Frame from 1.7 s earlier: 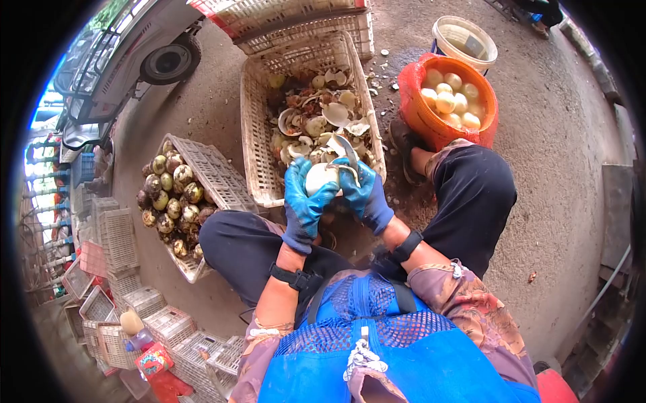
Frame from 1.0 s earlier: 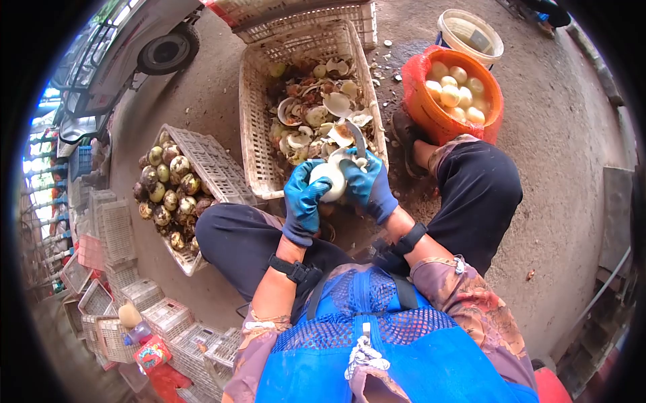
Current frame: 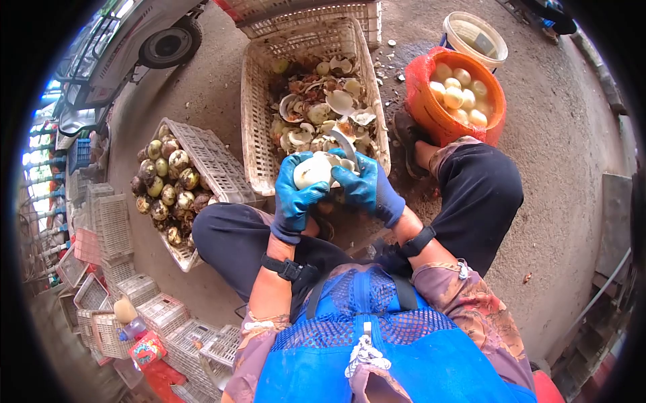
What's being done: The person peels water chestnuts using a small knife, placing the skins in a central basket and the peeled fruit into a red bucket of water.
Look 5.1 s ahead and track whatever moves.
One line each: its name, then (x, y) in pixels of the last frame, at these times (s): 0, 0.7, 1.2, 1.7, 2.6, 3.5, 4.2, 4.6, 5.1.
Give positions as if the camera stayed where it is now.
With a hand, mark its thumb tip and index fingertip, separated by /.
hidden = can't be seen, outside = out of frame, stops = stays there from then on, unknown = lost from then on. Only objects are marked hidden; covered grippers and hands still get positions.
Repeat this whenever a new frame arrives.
small curved knife: (348, 150) (359, 150) (352, 161) (334, 183) (333, 188) (340, 172) (356, 160) (337, 179) (357, 158)
left hand: (324, 185)/(310, 158) (298, 170)/(316, 160) (331, 171)/(315, 151) (336, 187)/(314, 166) (334, 198)/(321, 180) (334, 195)/(317, 174) (331, 184)/(316, 157) (329, 188)/(311, 163) (324, 183)/(307, 157)
right hand: (334, 168)/(327, 154) (346, 171)/(338, 161) (334, 172)/(326, 159) (348, 190)/(335, 171) (347, 190)/(335, 176) (357, 179)/(350, 168) (343, 175)/(330, 162) (350, 192)/(338, 160) (358, 178)/(350, 155)

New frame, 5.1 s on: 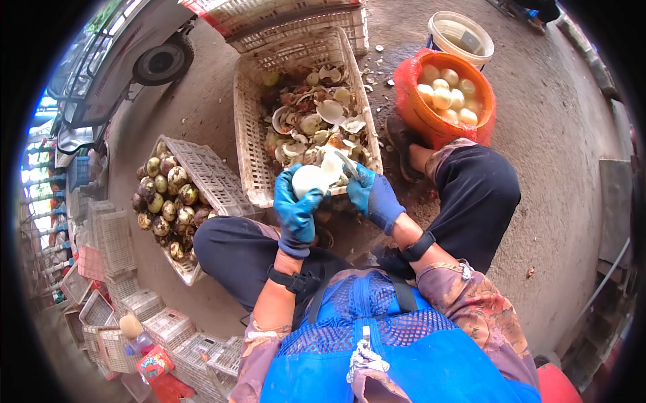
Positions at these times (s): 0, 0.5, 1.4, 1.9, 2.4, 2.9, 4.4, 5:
small curved knife: (349, 166) (350, 152) (377, 156) (354, 173) (342, 204) (342, 227) (220, 219) (263, 240)
white, mostly peeled round fruit: (310, 182) (295, 168) (270, 19) hidden hidden hidden hidden hidden
brown and yellow mottled round fruit: hidden hidden hidden hidden hidden hidden (166, 251) (253, 226)
left hand: (317, 193)/(300, 168) (270, 164)/(296, 156) (234, 8)/(274, 5) outside (140, 269)/(147, 264) (181, 270)/(178, 267) (145, 259)/(161, 232) (231, 227)/(251, 205)
right hand: (351, 185)/(342, 163) (350, 169)/(352, 152) (366, 165)/(359, 168) (352, 189)/(346, 180) (338, 222)/(333, 217) (359, 261)/(347, 242) (246, 246)/(230, 224) (283, 246)/(272, 224)

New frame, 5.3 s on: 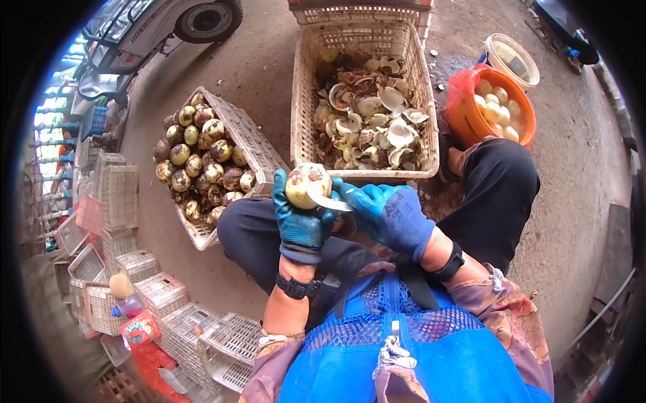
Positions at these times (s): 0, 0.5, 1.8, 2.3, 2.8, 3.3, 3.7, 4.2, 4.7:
small curved knife: (334, 204) (343, 200) (360, 179) (368, 155) (397, 142) (409, 137) (412, 139) (374, 161) (362, 176)
brown and yellow mottled round fruit: (308, 185) (318, 186) (341, 177) (350, 161) (361, 160) (376, 151) (379, 157) (347, 160) (344, 166)
left hand: (277, 176)/(316, 167) (285, 178)/(321, 168) (322, 159)/(339, 160) (331, 145)/(343, 146) (335, 150)/(352, 145) (372, 163)/(362, 131) (348, 146)/(371, 139) (319, 147)/(349, 147) (318, 148)/(342, 149)
right hand: (353, 217)/(347, 189) (369, 209)/(364, 193) (377, 197)/(381, 181) (371, 179)/(373, 170) (386, 156)/(373, 153) (400, 155)/(388, 144) (398, 168)/(385, 138) (393, 177)/(385, 160) (379, 189)/(373, 163)

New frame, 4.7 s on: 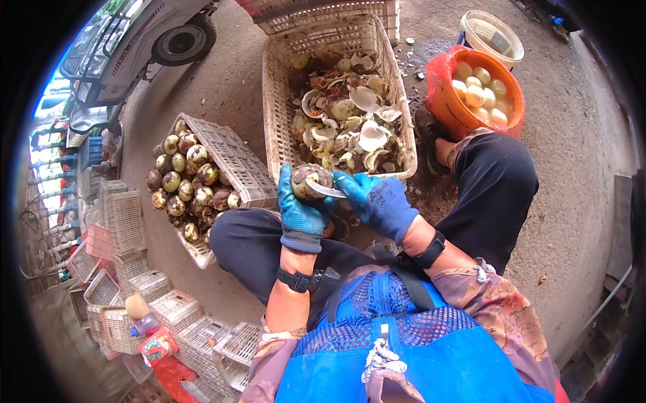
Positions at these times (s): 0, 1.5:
small curved knife: (329, 190) (343, 174)
brown and yellow mottled round fruit: (311, 182) (328, 177)
left hand: (282, 168)/(307, 165) (305, 163)/(320, 159)

